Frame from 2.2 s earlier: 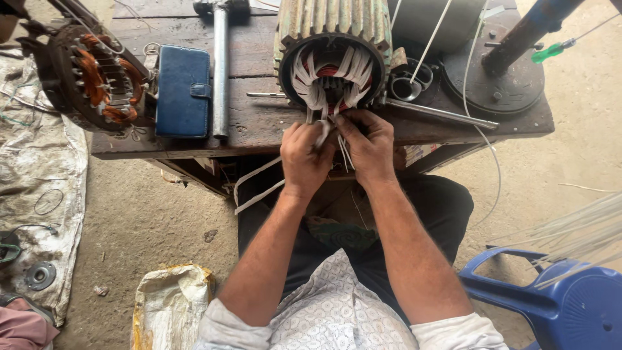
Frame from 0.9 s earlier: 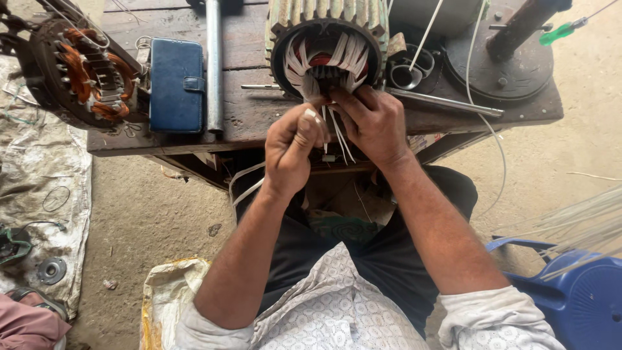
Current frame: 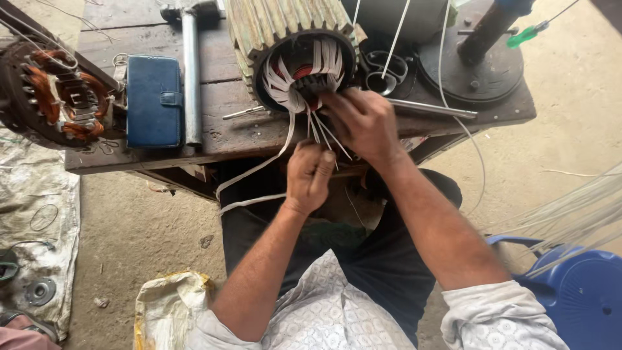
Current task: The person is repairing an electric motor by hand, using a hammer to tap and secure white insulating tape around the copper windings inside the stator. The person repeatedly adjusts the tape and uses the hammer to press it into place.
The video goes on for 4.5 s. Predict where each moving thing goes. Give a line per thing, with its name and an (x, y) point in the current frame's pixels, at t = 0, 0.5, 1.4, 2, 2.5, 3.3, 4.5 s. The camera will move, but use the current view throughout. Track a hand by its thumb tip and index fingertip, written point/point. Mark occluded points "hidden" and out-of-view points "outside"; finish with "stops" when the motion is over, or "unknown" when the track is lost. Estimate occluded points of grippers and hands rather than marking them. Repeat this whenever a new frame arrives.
green ribbed motor stator: (294, 49) (296, 62) (290, 68) stops
small red-tipped metal mallet: (420, 107) (420, 107) (429, 108) (375, 167) (373, 147) (372, 122) (360, 154)
white insulating tape: (248, 175) (239, 184) (231, 186) (241, 182) (238, 183) (234, 182) (240, 183)
left hand: (330, 150)/(323, 168) (282, 142)/(288, 168) (292, 162)/(293, 183) (341, 172)/(329, 180) (337, 172)/(331, 172) (341, 167)/(324, 181) (339, 169)/(323, 184)
right hand: (327, 107)/(325, 93) (320, 64)/(350, 20) (383, 110)/(390, 96) (352, 186)/(372, 164) (337, 154)/(363, 142) (348, 124)/(359, 114) (339, 142)/(339, 127)

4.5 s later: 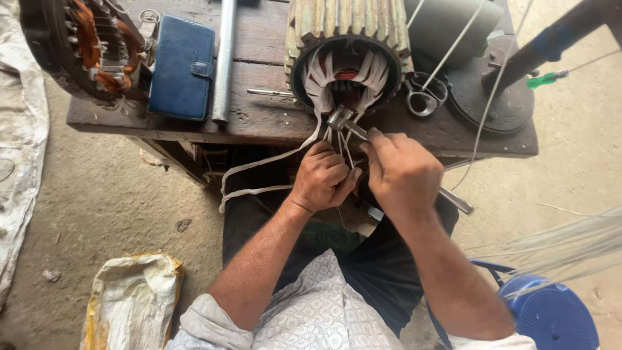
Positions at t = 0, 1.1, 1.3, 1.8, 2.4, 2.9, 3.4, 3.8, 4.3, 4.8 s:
small red-tipped metal mallet: (394, 156) (426, 169) (402, 168) (415, 183) (399, 197) (388, 200) (409, 168) (410, 170) (408, 143) (407, 135)
left hand: (358, 168)/(339, 181) (356, 166)/(336, 183) (355, 171)/(347, 175) (356, 193)/(339, 186) (363, 184)/(339, 186) (371, 178)/(342, 179) (363, 179)/(333, 190) (356, 178)/(335, 193) stops
right hand: (369, 141)/(374, 127) (405, 170)/(395, 157) (388, 166)/(388, 148) (408, 175)/(402, 163) (395, 189)/(398, 181) (377, 194)/(384, 187) (400, 183)/(401, 170) (407, 177)/(407, 162) (402, 145)/(413, 135) (409, 135)/(413, 124)

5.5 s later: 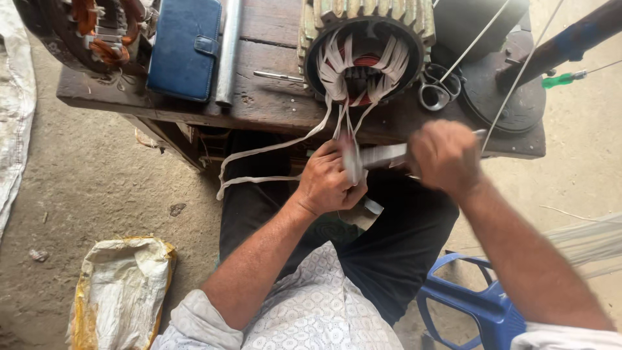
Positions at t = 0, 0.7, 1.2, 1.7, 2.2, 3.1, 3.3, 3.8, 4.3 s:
small red-tipped metal mallet: (408, 150) (418, 127) (419, 141) (412, 152) (414, 135) (432, 146) (444, 119) (438, 141) (402, 132)
left hand: (362, 172)/(352, 179) (354, 179)/(341, 187) (320, 172)/(308, 190) (272, 128)/(285, 172) (281, 133)/(291, 174) (297, 135)/(294, 167) (296, 136)/(296, 169) (301, 136)/(300, 169) (306, 138)/(299, 169)
right hand: (409, 143)/(419, 147) (396, 132)/(428, 131) (408, 134)/(427, 144) (401, 134)/(420, 143) (397, 142)/(429, 142) (411, 141)/(448, 142) (420, 132)/(460, 127) (414, 147)/(451, 143) (402, 132)/(409, 145)

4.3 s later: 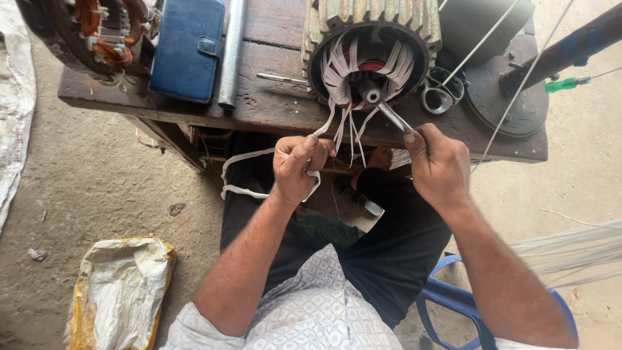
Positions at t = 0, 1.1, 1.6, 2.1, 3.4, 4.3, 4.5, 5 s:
small red-tipped metal mallet: (408, 131) (478, 109) stops
white insulating tape: (251, 155) (263, 161) (415, 204) (339, 193) (299, 229) (125, 143) (194, 162) (237, 174)
left hand: (309, 137)/(303, 169) (385, 203)/(365, 205) (411, 299)/(397, 239) (348, 84)/(339, 97) (331, 126)/(326, 111) outside (43, 191)/(39, 191) (332, 107)/(320, 109)
right hand: (409, 132)/(416, 144) (368, 129)/(374, 127) (354, 120)/(360, 115) (354, 118)/(351, 120) (351, 122)/(355, 122) (333, 127)/(337, 127) (332, 128)/(336, 128) (327, 131)/(336, 125)

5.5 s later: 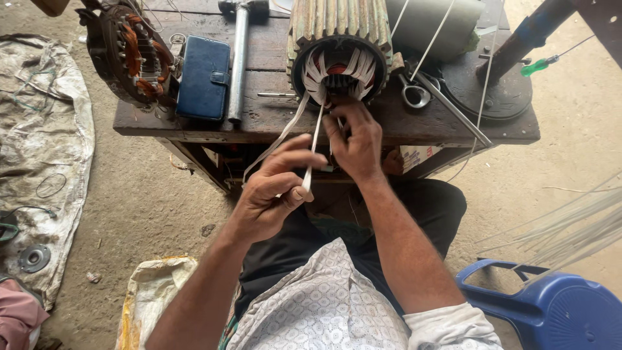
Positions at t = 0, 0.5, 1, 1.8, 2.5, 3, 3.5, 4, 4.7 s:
small red-tipped metal mallet: (450, 108) (450, 108) (450, 108) (450, 108) (470, 94) (387, 134) (369, 131) (376, 124) (370, 125)
white insulating tape: (308, 175) (287, 145) (294, 157) (276, 157) (287, 148) (289, 134) (287, 131) (282, 134) (282, 134)
left hand: (309, 191)/(303, 199) (274, 140)/(279, 163) (285, 154)/(306, 164) (366, 199)/(344, 207) (297, 164)/(295, 188) (310, 169)/(297, 192) (310, 170)/(298, 192) (314, 175)/(303, 195) (315, 173)/(303, 195)
right hand: (325, 115)/(335, 113) (331, 93)/(343, 88) (321, 111)/(328, 94) (342, 117)/(346, 102) (444, 86)/(454, 85) (387, 144)/(379, 148) (375, 135)/(375, 142) (382, 132)/(385, 133) (377, 132)/(382, 134)

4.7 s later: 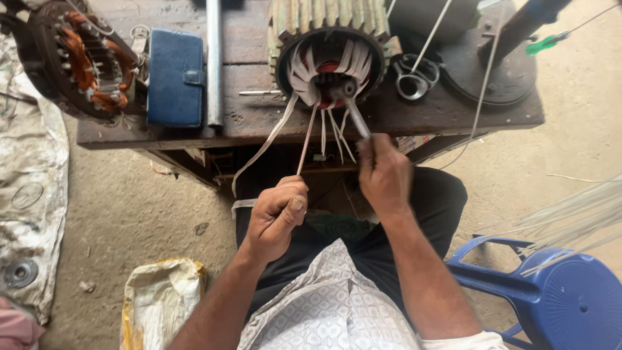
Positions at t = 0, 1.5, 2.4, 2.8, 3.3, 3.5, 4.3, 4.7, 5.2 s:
small red-tipped metal mallet: (363, 131) (464, 97) stops
white insulating tape: (262, 156) (348, 198) (344, 192) (349, 195) (352, 201) (350, 198) (346, 192) (351, 202) (243, 195)
left hand: (303, 201)/(292, 221) (332, 103)/(326, 100) (320, 108)/(316, 106) (319, 92)/(311, 101) (305, 111)/(302, 101) (303, 96)/(300, 105) (297, 119)/(282, 108) (313, 144)/(306, 137) outside
right hand: (371, 140)/(376, 140) (325, 115)/(328, 103) (324, 118)/(330, 113) (330, 120)/(331, 106) (333, 112)/(332, 103) (332, 113)/(332, 105) (330, 113)/(327, 99) (328, 114)/(327, 103) (328, 113)/(326, 104)

